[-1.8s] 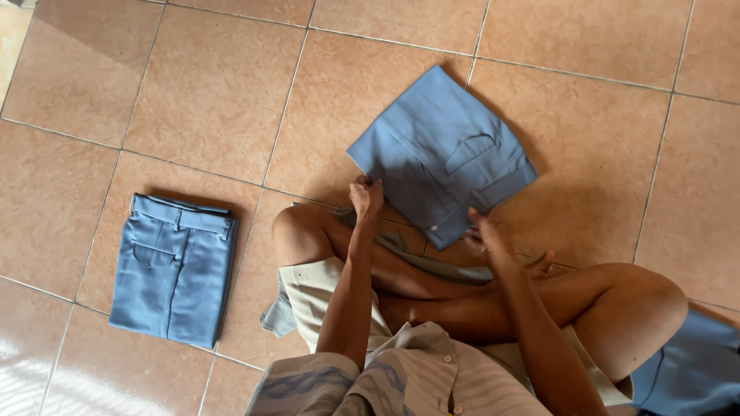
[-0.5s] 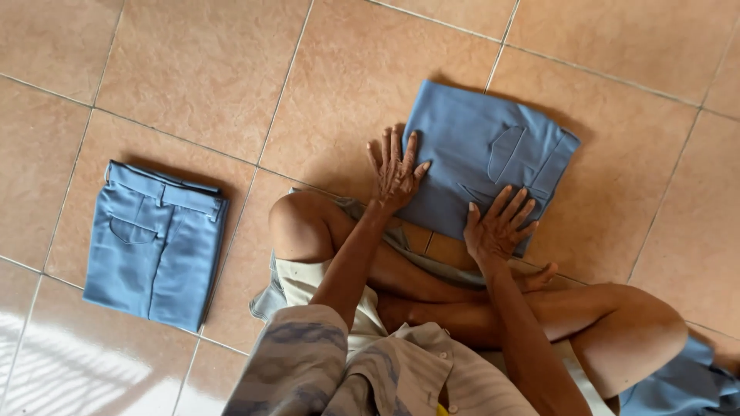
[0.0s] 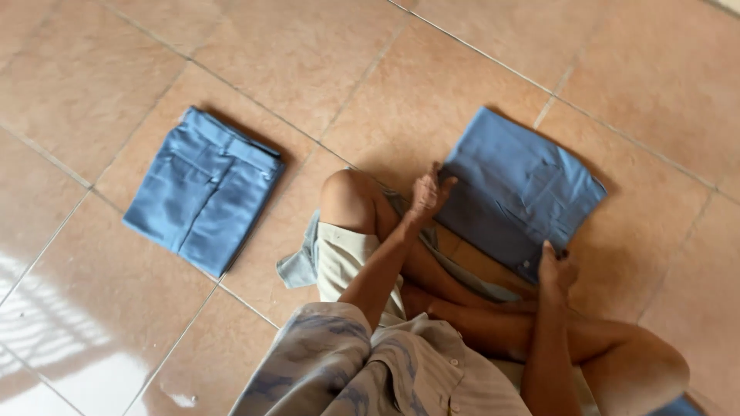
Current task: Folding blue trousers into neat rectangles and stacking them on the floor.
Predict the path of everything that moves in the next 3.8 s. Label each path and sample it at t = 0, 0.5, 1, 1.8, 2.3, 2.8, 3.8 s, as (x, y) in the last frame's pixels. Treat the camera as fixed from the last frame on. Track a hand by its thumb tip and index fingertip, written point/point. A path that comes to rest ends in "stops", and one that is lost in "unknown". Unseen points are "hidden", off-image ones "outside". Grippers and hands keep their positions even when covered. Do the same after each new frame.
folded blue trousers: (520, 194) (501, 199) (334, 192) (48, 225) (187, 187) hidden hidden
blue trousers: outside outside outside outside outside outside (609, 410)
left hand: (458, 176)/(439, 161) (455, 186)/(450, 177) (339, 198)/(334, 194) (99, 294)/(109, 305) (215, 237)/(193, 238) (425, 264)/(437, 258) outside
right hand: (548, 238)/(572, 245) (551, 236)/(567, 232) (508, 191)/(508, 179) (187, 158)/(179, 128) (386, 198)/(389, 185) (446, 260)/(444, 258) outside

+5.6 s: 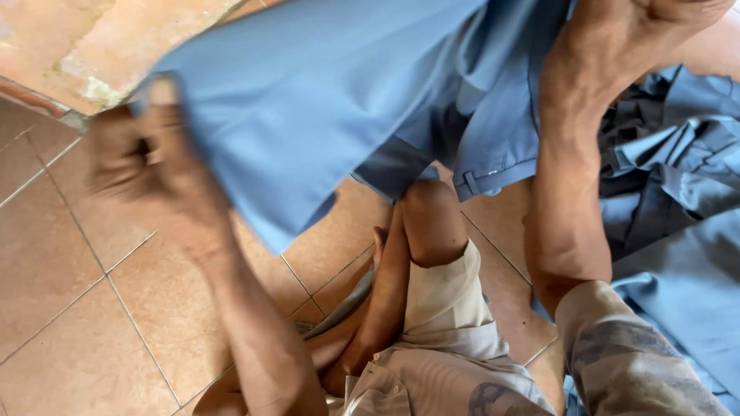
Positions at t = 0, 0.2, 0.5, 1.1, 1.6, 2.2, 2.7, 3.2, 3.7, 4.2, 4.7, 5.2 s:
blue trousers: (370, 98) (179, 169) (304, 246) (294, 244) (276, 290) (280, 281) (270, 265) (232, 288) (219, 314) (253, 263) (263, 250) (272, 245)
left hand: (156, 92)/(167, 155) outside/(3, 289) (154, 335)/(142, 354) (276, 315)/(261, 307) (225, 362)/(189, 371) (329, 337)/(283, 319) (277, 305)/(264, 300) (187, 322)/(182, 325) (157, 319)/(142, 322) (231, 307)/(208, 312) (225, 341)/(219, 331) (275, 306)/(244, 288)
right hand: outside/(632, 33) (470, 155)/(466, 143) (304, 302)/(295, 297) (358, 206)/(366, 191) (369, 260)/(377, 242) (343, 213)/(336, 206) (327, 248)/(344, 241) (306, 251)/(322, 238) (290, 255)/(304, 255) (355, 197)/(349, 188) (342, 213)/(362, 209) (341, 249)/(333, 230)

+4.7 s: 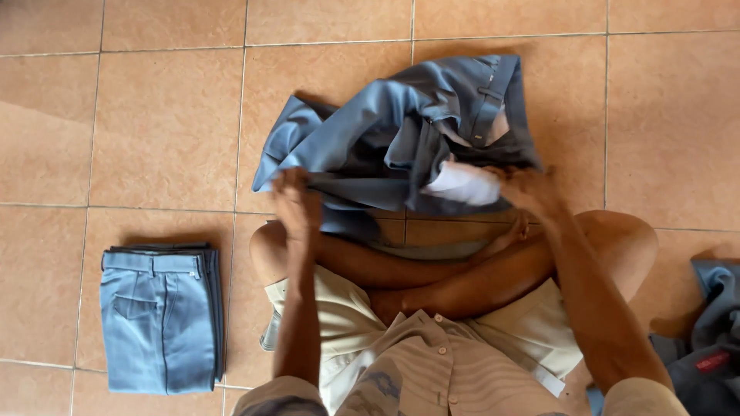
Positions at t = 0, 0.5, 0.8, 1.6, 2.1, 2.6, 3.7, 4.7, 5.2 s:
blue trousers: (393, 144) (401, 146) (407, 155) (403, 171) (410, 175) (378, 165) (371, 221) (413, 218) (417, 227)
left hand: (304, 193)/(307, 182) (357, 196)/(348, 162) (336, 204)/(336, 191) (409, 211)/(394, 194) (453, 191)/(434, 140) (356, 124)/(356, 129) (456, 246)/(455, 244) (477, 286)/(488, 254) (477, 289)/(490, 264)
right hand: (487, 169)/(497, 177) (456, 198)/(462, 176) (518, 212)/(504, 189) (519, 118)/(522, 126) (495, 166)/(497, 158) (455, 230)/(452, 176) (473, 399)/(441, 342) (491, 315)/(504, 298) (490, 306)/(514, 292)

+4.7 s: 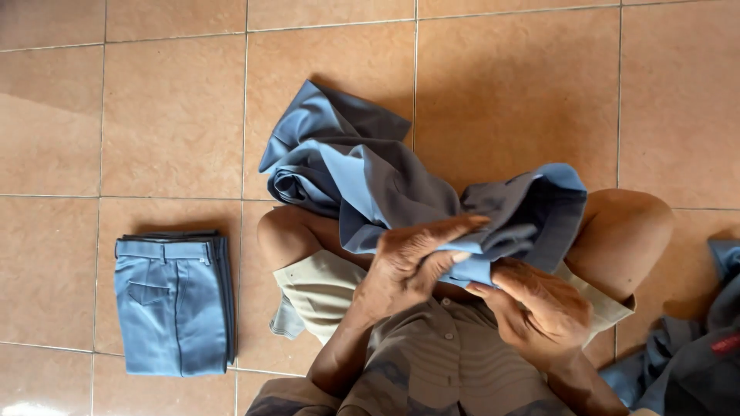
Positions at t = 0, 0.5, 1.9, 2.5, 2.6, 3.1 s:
blue trousers: (399, 191) (402, 199) (372, 150) (513, 100) (485, 125) (452, 99)
left hand: (463, 259)/(474, 225) (462, 261)/(476, 235) (486, 77)/(469, 53) (298, 18)/(291, 41) (307, 34)/(303, 57) (291, 58)/(285, 84)
right hand: (479, 288)/(491, 270) (477, 279)/(500, 264) (388, 162)/(386, 155) (461, 159)/(492, 152) (450, 172)/(478, 175) (437, 138)/(473, 92)

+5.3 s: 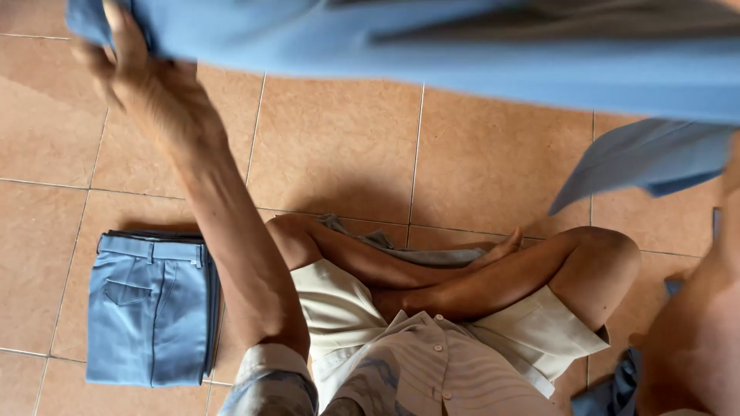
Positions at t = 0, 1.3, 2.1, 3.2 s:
blue trousers: (428, 46) (373, 152) (399, 140) (398, 143)
left hand: (115, 21)/(100, 14) (297, 193)/(281, 166) (403, 179)/(401, 181) (402, 198)/(399, 186)
right hand: (737, 174)/(736, 140) (568, 165)/(596, 161) (587, 162)/(590, 158) (573, 153)/(586, 146)

